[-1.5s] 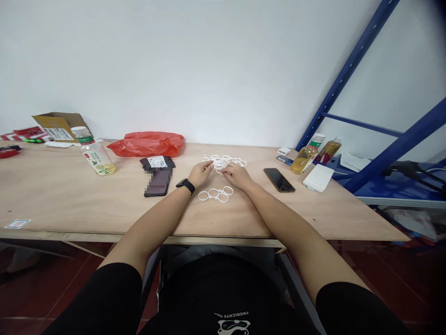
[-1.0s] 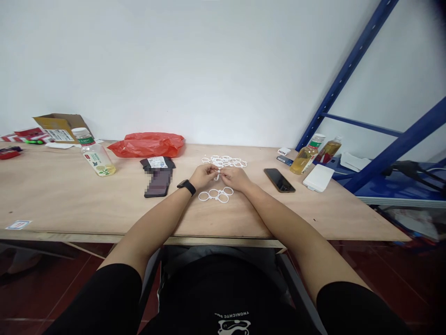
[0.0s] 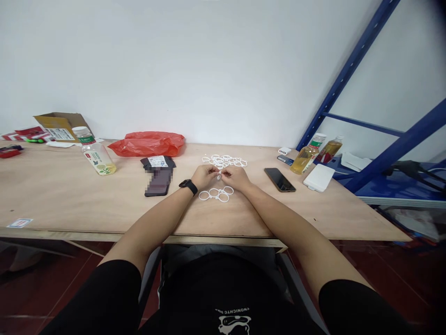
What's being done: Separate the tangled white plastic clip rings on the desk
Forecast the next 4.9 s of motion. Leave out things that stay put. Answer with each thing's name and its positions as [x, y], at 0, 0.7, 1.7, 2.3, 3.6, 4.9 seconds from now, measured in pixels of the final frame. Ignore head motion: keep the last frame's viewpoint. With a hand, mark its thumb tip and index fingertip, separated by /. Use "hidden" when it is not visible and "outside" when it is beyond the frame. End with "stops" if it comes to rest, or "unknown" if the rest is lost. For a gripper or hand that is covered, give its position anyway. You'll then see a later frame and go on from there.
white plastic clip ring: [219, 175] [219, 175] [219, 179] [222, 191] [213, 197] [213, 197]
white plastic clip ring: hidden hidden [228, 170] [227, 170] [218, 171] [218, 187]
left hand: [219, 173]/[219, 173] [220, 173]/[219, 174] [218, 177]/[220, 176] [226, 187]/[225, 188] [218, 170]/[218, 169] [221, 185]/[222, 186]
right hand: [222, 174]/[221, 175] [223, 174]/[222, 176] [232, 171]/[229, 167] [234, 170]/[228, 166] [220, 173]/[218, 171] [234, 172]/[229, 168]

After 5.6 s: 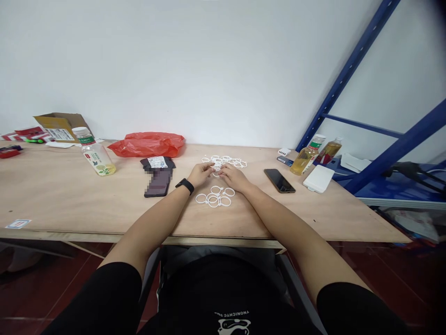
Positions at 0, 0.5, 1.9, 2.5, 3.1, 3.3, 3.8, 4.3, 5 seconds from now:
white plastic clip ring: [217, 172] [218, 174] [222, 189] [218, 187] stops
white plastic clip ring: hidden hidden [238, 165] [234, 169] [221, 170] [220, 172] [220, 172] [221, 174] [218, 178]
left hand: [216, 168]/[215, 165] [220, 173]/[217, 170] [223, 184]/[225, 183] [223, 181]/[223, 183] [218, 168]/[220, 166] [221, 173]/[222, 167] [222, 174]/[218, 172] [220, 174]/[221, 175] [217, 175]/[219, 175]
right hand: [222, 175]/[218, 176] [219, 173]/[217, 171] [245, 168]/[242, 163] [240, 169]/[238, 166] [228, 173]/[222, 172] [225, 175]/[219, 174] [224, 172]/[220, 171] [223, 172]/[219, 173] [237, 167]/[235, 165]

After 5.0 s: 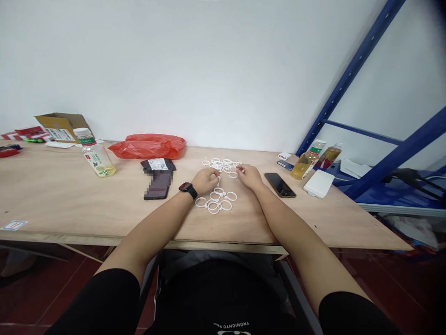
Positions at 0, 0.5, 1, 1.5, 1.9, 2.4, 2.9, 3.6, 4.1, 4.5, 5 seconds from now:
white plastic clip ring: [218, 181] [223, 193] hidden hidden hidden hidden hidden hidden hidden hidden hidden
white plastic clip ring: [233, 175] [232, 175] [222, 175] [222, 178] [222, 177] [221, 178] [221, 189] hidden hidden hidden hidden
white plastic clip ring: hidden hidden hidden hidden hidden hidden [227, 169] [221, 175] stops
left hand: [217, 178]/[220, 178] [227, 188]/[226, 189] [222, 177]/[223, 172] [220, 175]/[221, 174] [221, 174]/[220, 175] [220, 174]/[219, 176] [221, 186]/[223, 184] [219, 175]/[219, 172] stops
right hand: [237, 170]/[235, 168] [238, 175]/[236, 173] [223, 176]/[220, 174] [222, 174]/[221, 172] [223, 174]/[220, 174] [222, 174]/[219, 174] [233, 175]/[229, 169] [226, 178]/[224, 175] [221, 178]/[217, 175] [221, 174]/[218, 173] [224, 173]/[220, 174]

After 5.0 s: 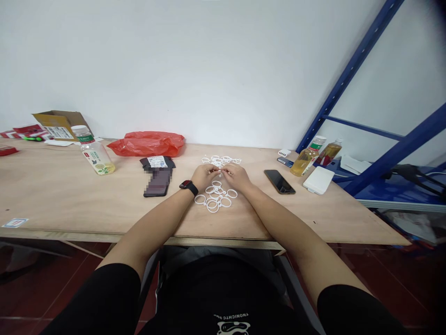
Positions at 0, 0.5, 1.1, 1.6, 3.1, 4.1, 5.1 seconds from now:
white plastic clip ring: [220, 173] [219, 186] [219, 184] [219, 184] [219, 184] [219, 184] hidden
left hand: [219, 172]/[219, 172] [221, 184]/[223, 183] [219, 174]/[220, 175] [216, 172]/[216, 172] [218, 170]/[220, 169] [215, 167]/[217, 166] [218, 172]/[218, 169]
right hand: [223, 171]/[219, 172] [225, 174]/[219, 167] [220, 175]/[221, 174] [229, 167]/[229, 169] [221, 171]/[217, 168] [229, 167]/[225, 164] [222, 174]/[220, 175]

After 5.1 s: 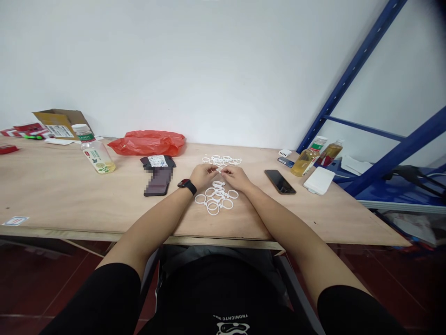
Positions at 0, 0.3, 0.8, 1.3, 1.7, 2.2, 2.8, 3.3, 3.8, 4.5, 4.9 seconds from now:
white plastic clip ring: [220, 171] [220, 170] [220, 170] [220, 169] [222, 183] [224, 185] [224, 185] [224, 185] hidden hidden hidden
white plastic clip ring: hidden hidden hidden hidden [233, 163] [227, 169] [217, 170] stops
left hand: [218, 171]/[218, 168] [220, 172]/[220, 170] [220, 172]/[220, 171] [219, 168]/[219, 169] [220, 180]/[223, 179] [225, 180]/[224, 182] [216, 174]/[219, 168] [217, 172]/[218, 168] stops
right hand: [222, 173]/[220, 174] [222, 172]/[219, 168] [221, 171]/[218, 171] [224, 168]/[221, 166] [237, 168]/[235, 162] [229, 170]/[228, 168] [221, 172]/[215, 172] stops

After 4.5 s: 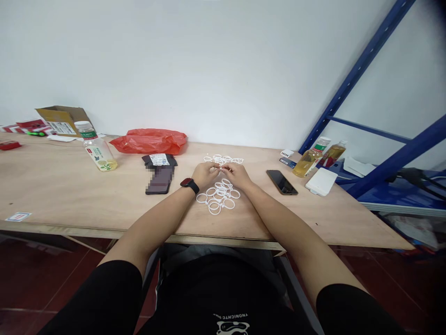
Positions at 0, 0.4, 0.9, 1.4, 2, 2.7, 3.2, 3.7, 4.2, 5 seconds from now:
white plastic clip ring: [220, 169] [220, 168] [221, 169] [221, 168] [231, 181] [233, 179] hidden hidden hidden hidden
white plastic clip ring: hidden hidden hidden hidden [236, 162] [241, 160] [221, 170] [221, 173] [221, 174] [221, 178]
left hand: [219, 170]/[221, 167] [219, 169]/[219, 169] [220, 170]/[218, 172] [220, 168]/[220, 167] [224, 183]/[227, 182] [225, 179]/[225, 180] [219, 169]/[221, 165] [220, 168]/[220, 169] [221, 168]/[219, 170] [221, 177]/[223, 177]
right hand: [222, 169]/[219, 169] [221, 169]/[219, 169] [222, 170]/[220, 171] [222, 168]/[220, 169] [241, 166]/[241, 160] [241, 165]/[240, 163] [224, 169]/[222, 169] [222, 170]/[219, 170] [220, 169]/[218, 171] [233, 174]/[233, 160]

